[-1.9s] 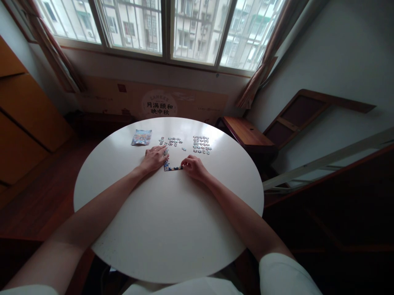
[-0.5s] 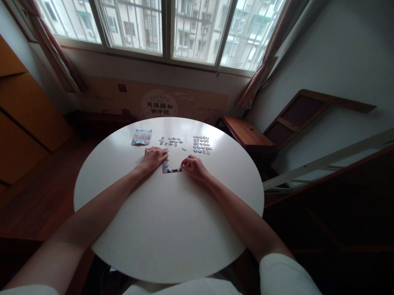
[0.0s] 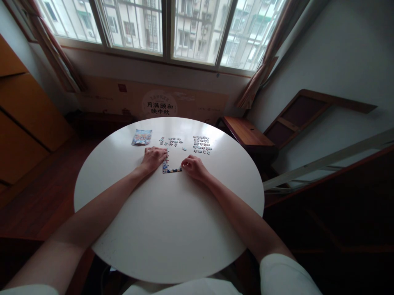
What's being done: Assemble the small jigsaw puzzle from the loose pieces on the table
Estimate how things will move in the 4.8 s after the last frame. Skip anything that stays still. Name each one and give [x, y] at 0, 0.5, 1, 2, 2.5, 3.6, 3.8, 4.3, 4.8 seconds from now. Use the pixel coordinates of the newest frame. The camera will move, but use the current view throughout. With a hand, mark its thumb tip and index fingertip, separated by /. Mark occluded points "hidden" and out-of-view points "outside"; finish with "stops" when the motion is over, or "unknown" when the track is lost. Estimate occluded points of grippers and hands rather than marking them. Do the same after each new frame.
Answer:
right hand: [184, 166]/[181, 166] [184, 166]/[181, 166] [184, 166]/[181, 166] [184, 165]/[181, 166] [184, 166]/[181, 166] [183, 140]/[181, 140] [177, 138]/[176, 139] [173, 141]/[173, 141] [174, 143]/[173, 142]

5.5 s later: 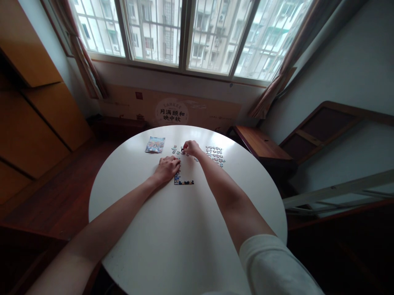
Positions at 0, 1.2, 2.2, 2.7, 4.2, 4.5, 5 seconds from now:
dark jigsaw piece: [183, 152] [198, 168] [194, 181] stops
right hand: [185, 152]/[183, 150] [197, 167]/[197, 166] [195, 180]/[194, 179] [196, 180]/[194, 180] [197, 182]/[192, 183] [206, 174]/[201, 173] [202, 177]/[198, 176]

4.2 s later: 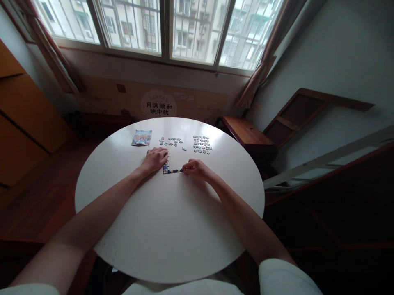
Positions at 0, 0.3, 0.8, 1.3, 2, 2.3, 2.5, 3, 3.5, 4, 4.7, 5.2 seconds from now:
right hand: [186, 171]/[182, 171] [195, 162]/[190, 162] [191, 165]/[187, 165] [191, 166]/[187, 165] [189, 168]/[186, 170] stops

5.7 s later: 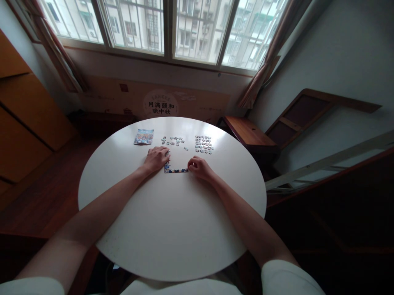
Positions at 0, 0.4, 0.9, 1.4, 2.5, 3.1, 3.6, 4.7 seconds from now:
small bluish jigsaw piece: [173, 144] [173, 144] [173, 144] [173, 144] [181, 155] [181, 158] [183, 159] [184, 161]
right hand: [192, 167]/[188, 168] [192, 167]/[188, 169] [191, 167]/[188, 168] [189, 148]/[186, 149] [182, 159]/[178, 152] [181, 157]/[180, 156] stops

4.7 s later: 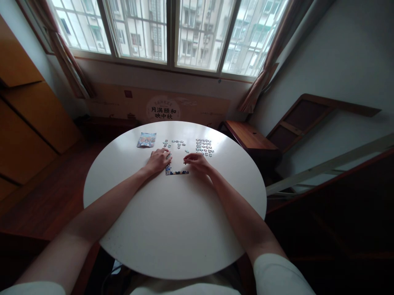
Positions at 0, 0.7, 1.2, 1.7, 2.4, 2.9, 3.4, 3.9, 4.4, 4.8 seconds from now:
right hand: [184, 161]/[184, 160] [186, 167]/[186, 166] [186, 168]/[185, 167] [185, 168]/[185, 167] [185, 168]/[184, 166] [185, 170]/[184, 168] [184, 170]/[184, 168] [192, 155]/[192, 158] [193, 160]/[191, 160] [193, 160]/[191, 159]

